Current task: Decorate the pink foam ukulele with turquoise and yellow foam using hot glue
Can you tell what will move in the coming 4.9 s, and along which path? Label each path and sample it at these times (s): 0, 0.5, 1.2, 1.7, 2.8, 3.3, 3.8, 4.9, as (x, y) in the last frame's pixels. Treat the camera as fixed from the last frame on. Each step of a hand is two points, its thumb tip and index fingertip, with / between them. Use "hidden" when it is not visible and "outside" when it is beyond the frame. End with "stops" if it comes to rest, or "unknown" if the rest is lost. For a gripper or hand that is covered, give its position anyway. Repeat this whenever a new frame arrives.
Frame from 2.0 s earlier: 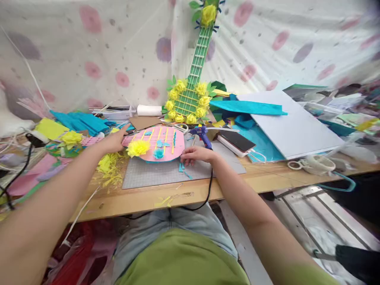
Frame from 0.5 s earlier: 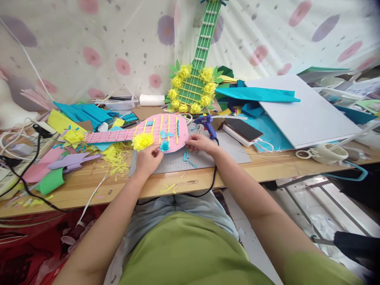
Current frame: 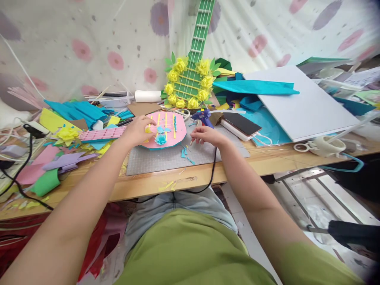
pink foam ukulele: (152, 131) (152, 130) (152, 130) (152, 130) (152, 130) (148, 124) stops
blue hot glue gun: (203, 116) (203, 116) (204, 117) (204, 115) (210, 111) (191, 113) (201, 107) (183, 130)
small turquoise foam piece: hidden hidden (144, 115) (149, 119) (135, 120) hidden hidden (152, 135)
left hand: (154, 133)/(156, 126) (154, 127)/(156, 126) (147, 119)/(144, 112) (147, 119)/(142, 116) (133, 122)/(133, 122) (125, 124)/(123, 126) (118, 126)/(117, 128) (155, 137)/(149, 133)
right hand: (189, 135)/(194, 138) (188, 136)/(193, 139) (208, 121)/(217, 122) (199, 121)/(208, 117) (203, 116)/(204, 118) (185, 117)/(186, 117) (193, 113)/(194, 114) (178, 138)/(185, 141)

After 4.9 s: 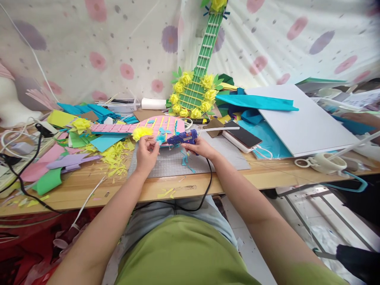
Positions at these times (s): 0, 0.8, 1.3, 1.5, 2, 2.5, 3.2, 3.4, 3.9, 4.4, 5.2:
blue hot glue gun: (185, 138) (188, 134) (209, 123) (208, 123) (209, 124) (216, 127) (208, 131) stops
small turquoise foam piece: (155, 141) (156, 139) (151, 142) (151, 145) (154, 139) (156, 131) (161, 130) (162, 131) (166, 132) (168, 132) (164, 137)
left hand: (158, 144)/(153, 139) (158, 143)/(155, 140) (154, 145)/(151, 146) (156, 149)/(152, 146) (153, 146)/(151, 146) (156, 133)/(156, 133) (160, 131)/(158, 131) (164, 132)/(162, 133) (170, 134)/(168, 136) (169, 137)/(170, 135) (160, 142)/(161, 140)
right hand: (180, 145)/(187, 149) (183, 140)/(189, 146) (202, 122)/(204, 130) (202, 123)/(204, 131) (202, 126)/(204, 132) (209, 132)/(213, 136) (204, 141)/(213, 137) (190, 146)/(197, 142) (172, 137)/(170, 130) (173, 138)/(174, 132) (170, 140)/(171, 138)

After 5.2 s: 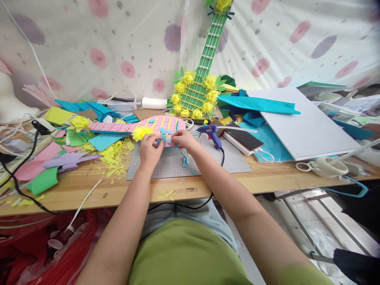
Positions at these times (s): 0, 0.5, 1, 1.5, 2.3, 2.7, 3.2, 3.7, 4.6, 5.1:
left hand: (161, 142)/(162, 140) (160, 141)/(161, 140) (160, 142)/(161, 141) (160, 142)/(161, 140) (160, 141)/(162, 140) (161, 142)/(162, 141) (164, 145)/(162, 136) (164, 143)/(164, 131) (154, 124)/(155, 122) (163, 131)/(167, 128)
right hand: (171, 141)/(172, 138) (171, 141)/(173, 138) (170, 140)/(172, 138) (170, 140)/(172, 139) (170, 140)/(172, 140) (168, 140)/(170, 139) (170, 135)/(172, 137) (171, 134)/(171, 137) (178, 126)/(177, 126) (186, 130)/(184, 130)

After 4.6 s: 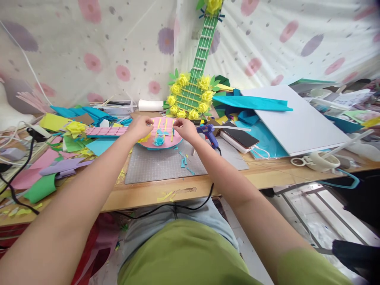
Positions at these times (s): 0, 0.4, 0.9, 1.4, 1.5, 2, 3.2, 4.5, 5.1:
small turquoise foam piece: hidden hidden hidden hidden hidden (178, 121) (179, 137) (182, 138) (175, 137)
left hand: (152, 127)/(152, 125) (160, 133)/(164, 130) (164, 133)/(169, 134) (164, 134)/(168, 134) (163, 135)/(166, 136) (177, 124)/(176, 124) (180, 139)/(182, 138) (186, 141)/(186, 141) (176, 137)/(178, 138)
right hand: (175, 127)/(174, 128) (183, 131)/(182, 131) (185, 135)/(184, 135) (186, 135)/(184, 134) (185, 135)/(184, 135) (182, 128)/(182, 129) (180, 141)/(181, 136) (181, 135)/(179, 132) (181, 139)/(174, 129)

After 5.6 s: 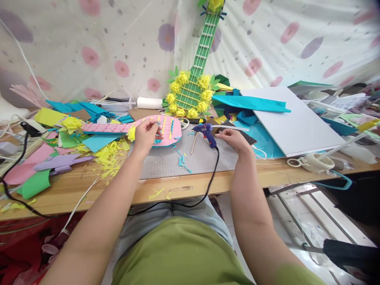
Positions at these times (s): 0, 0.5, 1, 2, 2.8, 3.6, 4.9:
blue hot glue gun: (205, 130) (207, 123) (193, 129) (191, 131) (192, 129) (210, 123) (210, 124)
small turquoise foam piece: (159, 125) (164, 127) (168, 128) (169, 131) (170, 129) hidden (153, 142)
left hand: (158, 125)/(160, 125) (161, 130)/(160, 130) (165, 128)/(164, 129) (166, 130)/(164, 130) (167, 131)/(165, 130) (149, 145)/(145, 143) (154, 147)/(152, 146)
right hand: (215, 134)/(221, 138) (201, 125)/(203, 129) (186, 133)/(189, 140) (184, 135)/(189, 141) (185, 133)/(189, 140) (204, 124)/(205, 128) (204, 125)/(206, 129)

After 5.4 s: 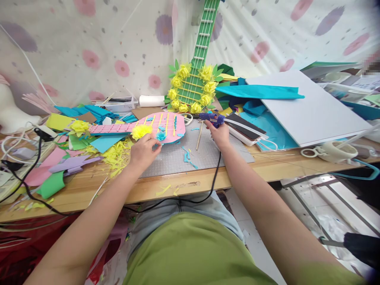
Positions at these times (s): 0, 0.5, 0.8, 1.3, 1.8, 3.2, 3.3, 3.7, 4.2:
small turquoise foam piece: (159, 140) (159, 140) (161, 138) (161, 127) (160, 126) (164, 131) (164, 132) hidden hidden
left hand: (159, 145)/(160, 146) (159, 144)/(160, 144) (160, 143)/(161, 142) (160, 129)/(159, 128) (159, 126)/(155, 125) (167, 132)/(156, 111) (166, 134)/(157, 112) (163, 133)/(164, 124) (162, 136)/(164, 135)

